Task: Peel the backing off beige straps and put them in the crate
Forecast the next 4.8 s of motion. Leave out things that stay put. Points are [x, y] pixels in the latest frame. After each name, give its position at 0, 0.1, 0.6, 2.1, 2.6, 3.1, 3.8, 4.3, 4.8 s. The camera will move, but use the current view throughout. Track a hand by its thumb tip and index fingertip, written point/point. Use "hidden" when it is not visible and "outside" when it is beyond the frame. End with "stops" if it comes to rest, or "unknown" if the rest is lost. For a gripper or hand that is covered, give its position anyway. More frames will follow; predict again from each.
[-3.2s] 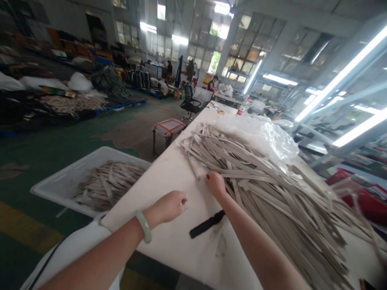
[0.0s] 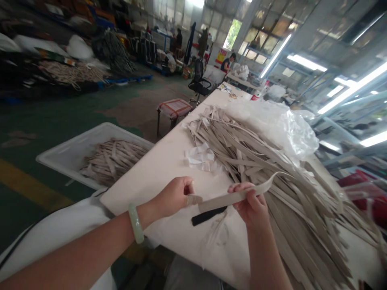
beige strap: [254, 191] [252, 187] [235, 181] [235, 193] [235, 196] [226, 205] [184, 228] [233, 206] [223, 193]
clear plastic sleeve: [169, 226] [167, 228] [185, 228] [178, 242] [165, 238] [166, 243] [176, 233] [223, 209] [218, 189]
left hand: [203, 201]/[191, 197] [202, 199]/[191, 201] [210, 209]/[201, 209] [208, 220]/[198, 219] [210, 216]/[201, 214] [208, 227]/[204, 226] [218, 215]/[217, 215] [192, 236]/[181, 241] [209, 186]/[200, 194]
right hand: [249, 187]/[239, 190] [247, 185]/[237, 191] [203, 201]/[204, 204] [229, 193]/[217, 196] [235, 186]/[224, 182] [247, 181]/[236, 179] [218, 203]/[197, 206] unknown

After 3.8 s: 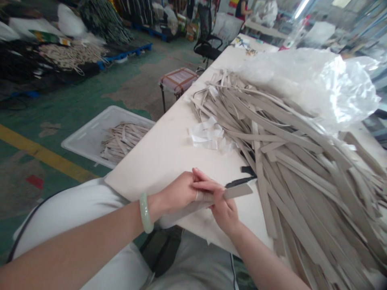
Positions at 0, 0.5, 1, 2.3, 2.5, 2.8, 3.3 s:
beige strap: [181, 212] [241, 189] [228, 176] [202, 146] [121, 179] [94, 165] hidden
clear plastic sleeve: [172, 217] [229, 192] [222, 170] [194, 152] [118, 181] [85, 167] hidden
left hand: [222, 199]/[221, 198] [192, 219]/[181, 222] [212, 166]/[203, 175] [179, 186]/[177, 168] [87, 137]/[102, 146] [15, 135]/[31, 143] [83, 110]/[92, 118]

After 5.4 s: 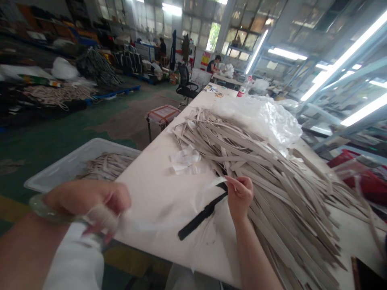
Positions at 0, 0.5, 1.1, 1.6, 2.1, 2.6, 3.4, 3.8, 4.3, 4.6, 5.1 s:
beige strap: hidden hidden [256, 164] [225, 162] [218, 159] [219, 162] [229, 159] [226, 160] [218, 158] [199, 169] [201, 189]
clear plastic sleeve: [175, 222] [180, 219] [156, 229] [137, 237] [137, 239] [147, 238] [158, 226] [159, 228] [159, 224] [156, 228] [137, 248]
right hand: [228, 181]/[225, 178] [200, 199]/[191, 197] [252, 166]/[254, 161] [222, 177]/[224, 178] [202, 172]/[207, 173] [202, 173]/[206, 173] [209, 165]/[213, 168] [200, 173]/[207, 174] [192, 175]/[197, 175] [196, 167]/[191, 172] [203, 166]/[181, 170]

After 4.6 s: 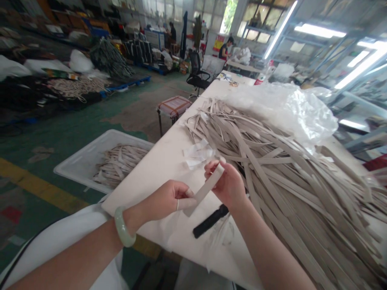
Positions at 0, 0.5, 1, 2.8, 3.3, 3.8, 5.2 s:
beige strap: [219, 168] [222, 191] [216, 196] [178, 192] [209, 222] [186, 172] hidden
clear plastic sleeve: [172, 227] [154, 248] [154, 250] [192, 168] [204, 224] [179, 174] hidden
left hand: [201, 204]/[194, 207] [193, 230]/[190, 230] [195, 215]/[193, 217] [192, 169]/[195, 180] unknown
right hand: [215, 165]/[209, 170] [225, 165]/[200, 168] [231, 165]/[210, 165] [166, 238]/[159, 234] [232, 195]/[206, 206] [217, 140]/[214, 157] [201, 193]/[204, 177]

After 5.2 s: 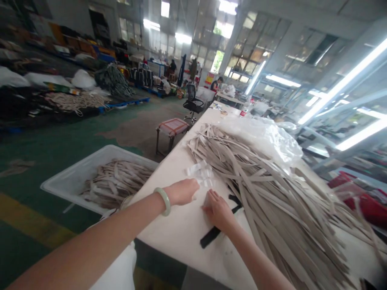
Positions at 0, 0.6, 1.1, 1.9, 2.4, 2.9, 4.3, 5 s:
beige strap: hidden hidden hidden hidden hidden hidden [247, 175] [226, 188]
clear plastic sleeve: [203, 177] [210, 187] [206, 203] [186, 229] [203, 228] [208, 235] [197, 229] [189, 240]
clear plastic sleeve: hidden hidden hidden hidden [223, 197] [218, 220] stops
left hand: [194, 199]/[198, 195] [207, 195]/[198, 197] [190, 196]/[183, 200] [190, 209]/[194, 211] [179, 270]/[184, 272] [213, 201]/[203, 210] [212, 210]/[206, 208] [207, 223]/[202, 226]
right hand: [204, 207]/[206, 192] [218, 196]/[217, 182] [222, 205]/[220, 204] [212, 198]/[208, 202] [215, 194]/[210, 195] [203, 214]/[193, 223] [233, 185]/[234, 185] [214, 195]/[206, 196]

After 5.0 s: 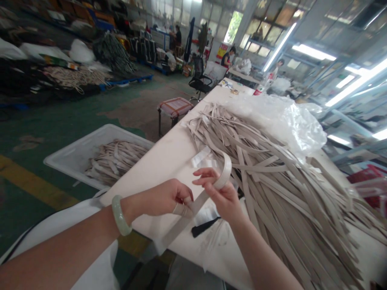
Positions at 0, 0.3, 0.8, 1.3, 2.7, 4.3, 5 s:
beige strap: [224, 176] [223, 204] [221, 195] [216, 193] [229, 178] [179, 221] [226, 191]
clear plastic sleeve: [163, 240] [151, 238] [143, 233] [150, 233] [218, 178] [167, 219] [214, 198]
left hand: [195, 216]/[189, 217] [190, 225]/[185, 224] [196, 209]/[190, 208] [203, 203]/[192, 204] [206, 183]/[202, 174] [204, 176]/[202, 182] [208, 211]/[199, 216]
right hand: [206, 183]/[195, 184] [230, 185]/[203, 184] [256, 166]/[232, 167] [249, 167]/[234, 167] unknown

